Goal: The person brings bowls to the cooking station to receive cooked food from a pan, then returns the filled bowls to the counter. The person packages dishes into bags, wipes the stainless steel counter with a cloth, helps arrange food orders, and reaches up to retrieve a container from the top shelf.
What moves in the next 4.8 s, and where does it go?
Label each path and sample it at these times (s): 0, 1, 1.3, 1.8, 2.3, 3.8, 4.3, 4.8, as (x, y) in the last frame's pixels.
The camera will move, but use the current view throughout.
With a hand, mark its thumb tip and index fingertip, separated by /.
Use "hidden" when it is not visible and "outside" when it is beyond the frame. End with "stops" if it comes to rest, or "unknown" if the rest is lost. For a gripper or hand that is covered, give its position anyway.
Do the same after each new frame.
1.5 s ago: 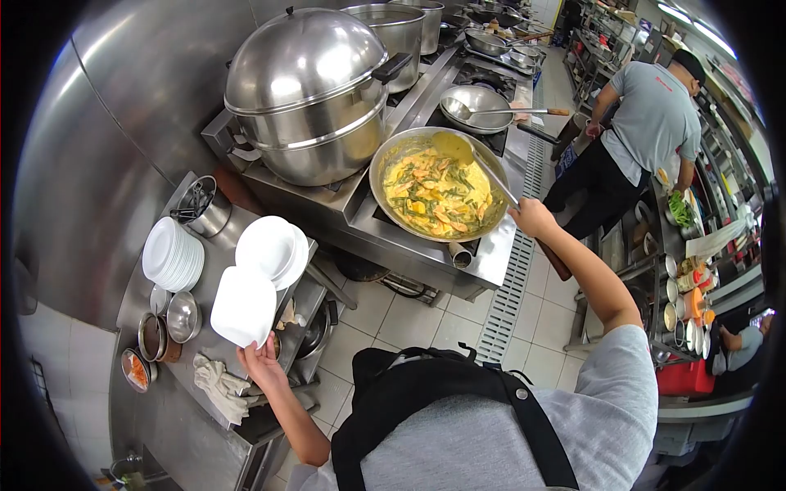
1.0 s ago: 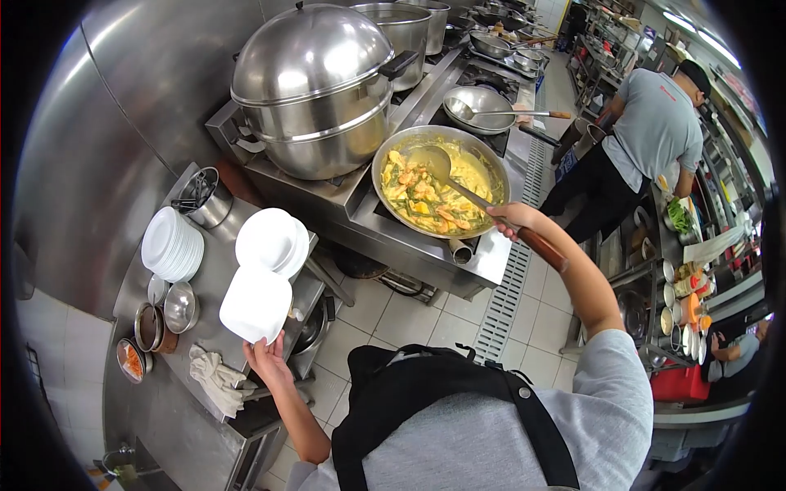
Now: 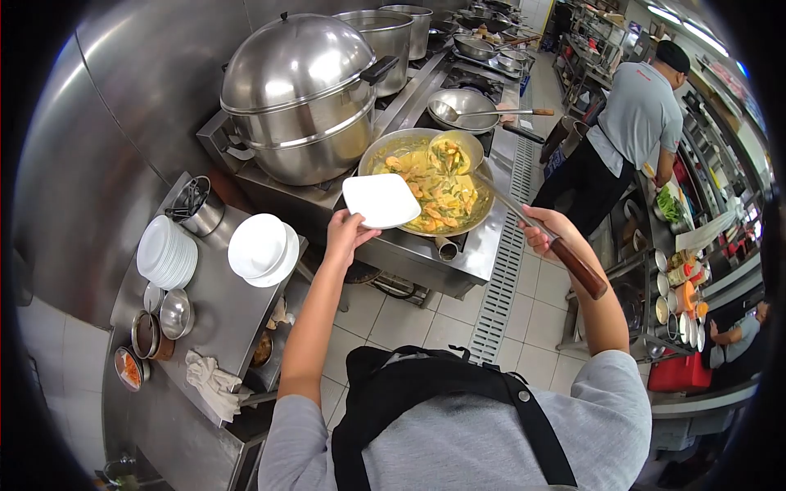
square white bowl: (381, 200) (415, 169) (405, 176) (302, 243) (234, 300) (347, 240) (341, 246) (353, 225)
long metal ladle with wooden handle: (513, 206) (512, 208) (513, 200) (489, 212) (480, 207) (484, 207) (472, 193) (493, 198)
left hand: (361, 214)/(358, 211) (398, 183)/(399, 182) (384, 196)/(385, 191) (281, 280)/(278, 266) (232, 336)/(227, 326) (327, 268)/(325, 259) (323, 276)/(319, 267) (334, 251)/(332, 243)
right hand: (526, 207)/(526, 225) (528, 240)/(537, 254) (526, 204)/(525, 223) (494, 224)/(503, 238) (488, 221)/(500, 233) (486, 217)/(495, 231) (477, 207)/(487, 213) (501, 199)/(503, 215)

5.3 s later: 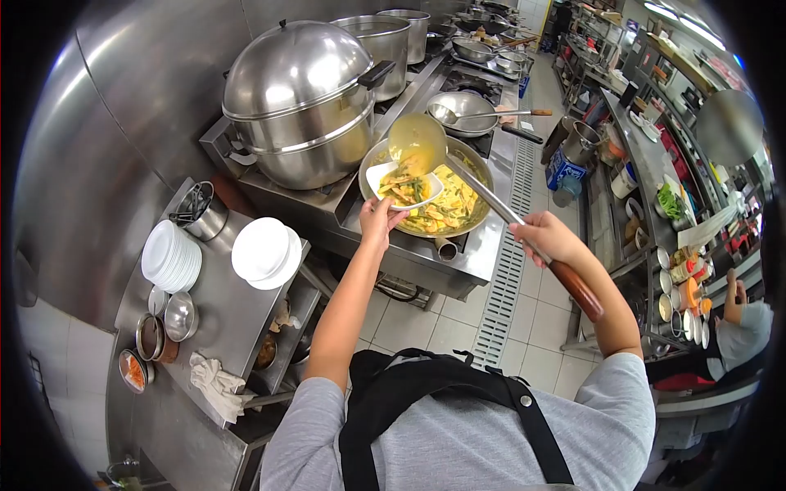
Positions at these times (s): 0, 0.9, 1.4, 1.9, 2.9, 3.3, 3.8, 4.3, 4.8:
square white bowl: (404, 185) (308, 236) (214, 317) stops
long metal ladle with wooden handle: (497, 206) (492, 203) (487, 207) (478, 234) (448, 215) (465, 218) (486, 223) (462, 223) (507, 196)
round white bowl on a white plate: (265, 252) (265, 252) (265, 252) (265, 252) (264, 252) (265, 249) (259, 250) (269, 247) (354, 204)
left hand: (390, 197)/(388, 197) (291, 272)/(294, 262) (219, 337)/(219, 337) (253, 324)/(258, 322) (269, 281)/(272, 282) (255, 278)/(255, 283) (238, 275)/(249, 271) (243, 269)/(252, 265) (318, 219)/(330, 220)
right hand: (515, 227)/(521, 242) (496, 212)/(502, 226) (496, 221)/(507, 232) (479, 243)/(484, 257) (458, 217)/(465, 221) (474, 223)/(482, 228) (487, 238)/(486, 231) (469, 227)/(476, 232) (515, 197)/(522, 205)

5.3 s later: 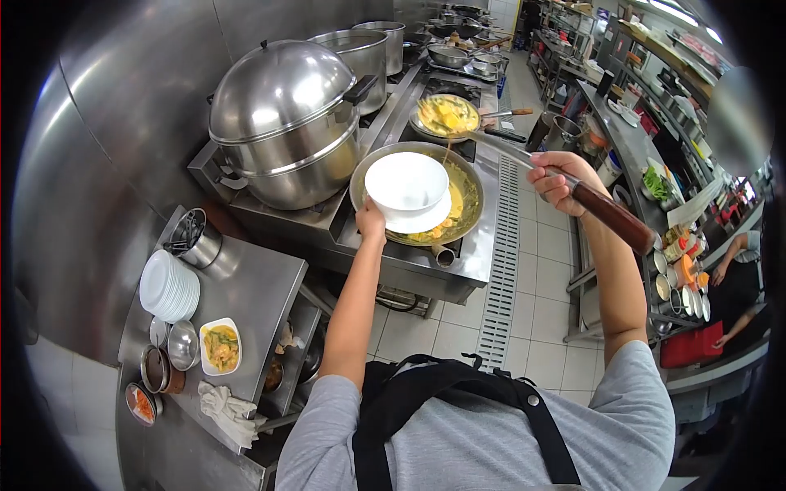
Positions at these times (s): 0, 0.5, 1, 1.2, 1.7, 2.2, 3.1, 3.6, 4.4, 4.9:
long metal ladle with wooden handle: (526, 161) (506, 207) (497, 210) (510, 184) (479, 222) (456, 235) (526, 182) (519, 209) (517, 207) (489, 203)
round white bowl on a white plate: (408, 189) (414, 180) (407, 186) (401, 191) (361, 204) (344, 212) (403, 200) (426, 183) (415, 188) (373, 207)
left hand: (366, 197)/(377, 202) (373, 186)/(383, 193) (365, 193)/(377, 200) (361, 201)/(375, 206) (322, 220)/(338, 221) (303, 229)/(321, 232) (362, 206)/(375, 213) (385, 187)/(396, 193) (373, 195)/(387, 199) (332, 221)/(349, 221)
right hand: (537, 155)/(546, 166) (514, 224)/(498, 208) (524, 242)/(508, 199) (520, 213)/(514, 183) (493, 237)/(489, 223) (465, 236)/(470, 241) (534, 182)/(541, 192) (531, 227)/(516, 208) (530, 244)/(521, 206) (494, 216)/(490, 206)

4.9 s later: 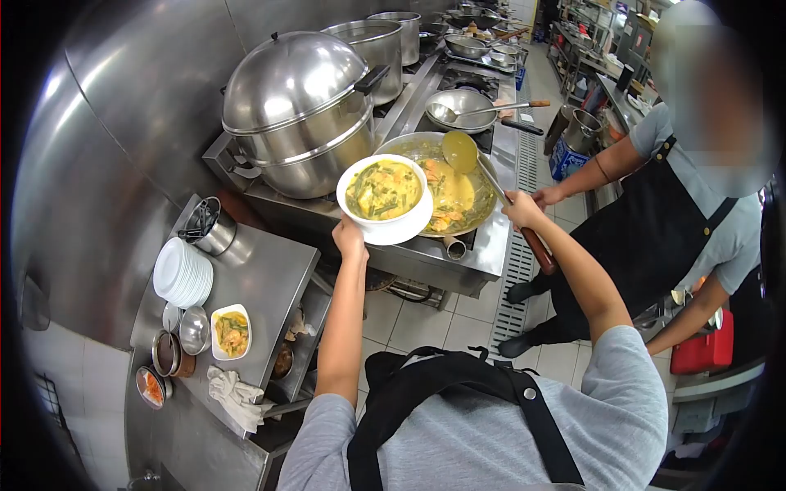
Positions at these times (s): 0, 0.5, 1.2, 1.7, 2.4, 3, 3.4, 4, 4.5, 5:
square white bowl: (231, 333) (231, 333) (231, 333) (231, 333) (231, 333) (231, 333) (231, 333) (231, 333) (242, 338) (253, 343)
long metal ladle with wooden handle: (502, 195) (476, 215) (543, 189) (533, 205) (501, 193) (478, 212) stops
round white bowl on a white plate: (384, 196) (360, 206) (409, 196) (432, 181) (410, 190) (323, 239) (280, 267) (245, 290) (213, 319) (196, 315)
left hand: (343, 209)/(360, 210) (321, 223)/(338, 224) (368, 207)/(385, 210) (389, 190)/(404, 192) (372, 206)/(384, 206) (292, 267)/(300, 262) (251, 294)/(262, 288) (221, 318)/(230, 311) (200, 349)/(203, 341) (182, 341)/(189, 336)
right hand: (507, 208)/(503, 198) (479, 217)/(481, 222) (560, 196)/(551, 193) (557, 244)/(548, 202) (515, 210)/(512, 203) (385, 239)/(385, 224) (272, 210)/(275, 204) (244, 251)/(248, 244) (248, 304)/(257, 309) (258, 345)/(256, 337)

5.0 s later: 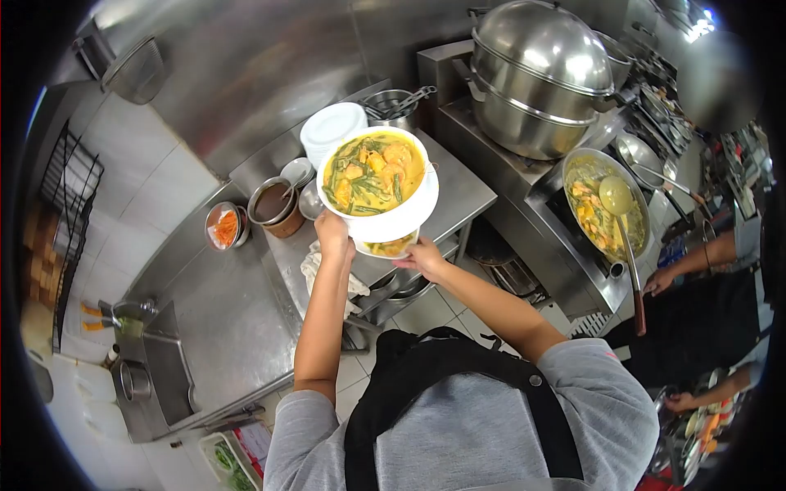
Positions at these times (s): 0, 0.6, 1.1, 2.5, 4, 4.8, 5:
square white bowl: (387, 243) (553, 327) (599, 442) hidden hidden hidden hidden
round white bowl on a white plate: (376, 182) (534, 230) (661, 371) hidden hidden hidden hidden
left hand: (338, 198)/(348, 197) (486, 221)/(493, 223) (646, 350)/(647, 350) unknown
right hand: (405, 248)/(403, 239) (555, 365)/(560, 350) (584, 469)/(593, 458) unknown

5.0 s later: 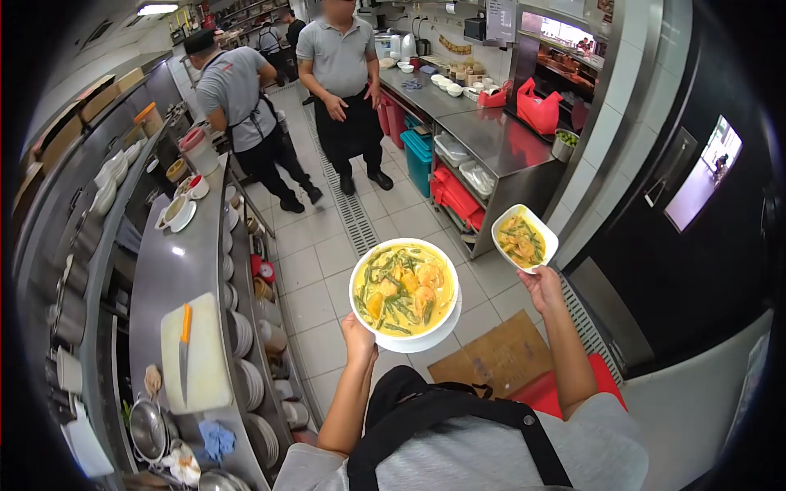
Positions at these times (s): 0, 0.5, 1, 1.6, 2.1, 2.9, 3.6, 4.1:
square white bowl: (524, 238) (532, 148) (558, 136) (555, 128) (550, 127) (535, 132) (414, 96) (380, 70)
round white bowl on a white plate: (405, 293) (451, 161) (478, 146) (482, 143) (499, 137) (516, 127) stops
left hand: (371, 308)/(375, 300) (428, 169)/(430, 168) (458, 149)/(462, 151) (467, 148)/(467, 147) (487, 141)/(484, 146) (505, 146)/(504, 150) (359, 211)/(364, 215) (350, 174)/(346, 178)
right hand: (535, 268)/(530, 262) (540, 166)/(537, 166) (564, 150)/(562, 149) (559, 141)/(558, 141) (552, 139)/(553, 139) (538, 145)/(539, 144) (423, 101)/(421, 102) (384, 73)/(382, 74)

